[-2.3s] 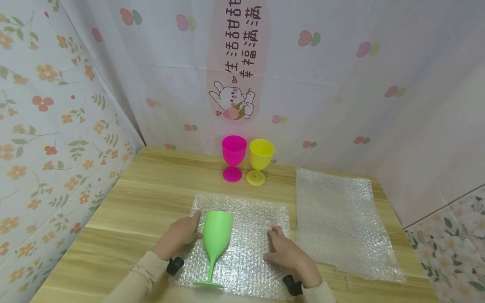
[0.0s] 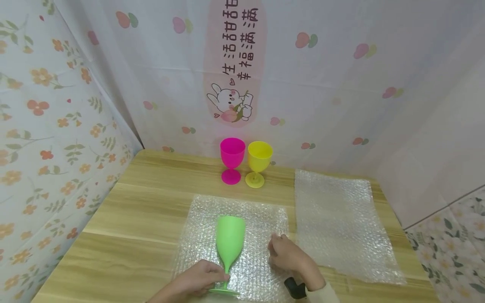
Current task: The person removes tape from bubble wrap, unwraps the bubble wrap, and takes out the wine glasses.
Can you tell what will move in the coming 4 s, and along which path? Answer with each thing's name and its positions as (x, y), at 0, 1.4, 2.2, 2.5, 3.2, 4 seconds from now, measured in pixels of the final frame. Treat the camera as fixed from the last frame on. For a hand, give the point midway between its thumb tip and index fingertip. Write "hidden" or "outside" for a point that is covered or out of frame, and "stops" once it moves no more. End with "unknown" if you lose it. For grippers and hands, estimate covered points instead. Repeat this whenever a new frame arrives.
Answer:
green plastic wine glass: (230, 242) (213, 167) (209, 166) (207, 163) (211, 152) (211, 152)
left hand: (229, 284) (197, 180) (217, 193) (213, 192) (219, 185) (197, 211)
right hand: (272, 255) (271, 246) stops

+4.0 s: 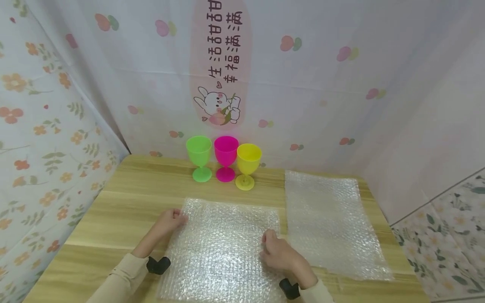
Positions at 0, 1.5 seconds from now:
clear bubble wrap sheet: (224, 250) (246, 241)
left hand: (186, 216) (190, 273)
right hand: (264, 248) (291, 238)

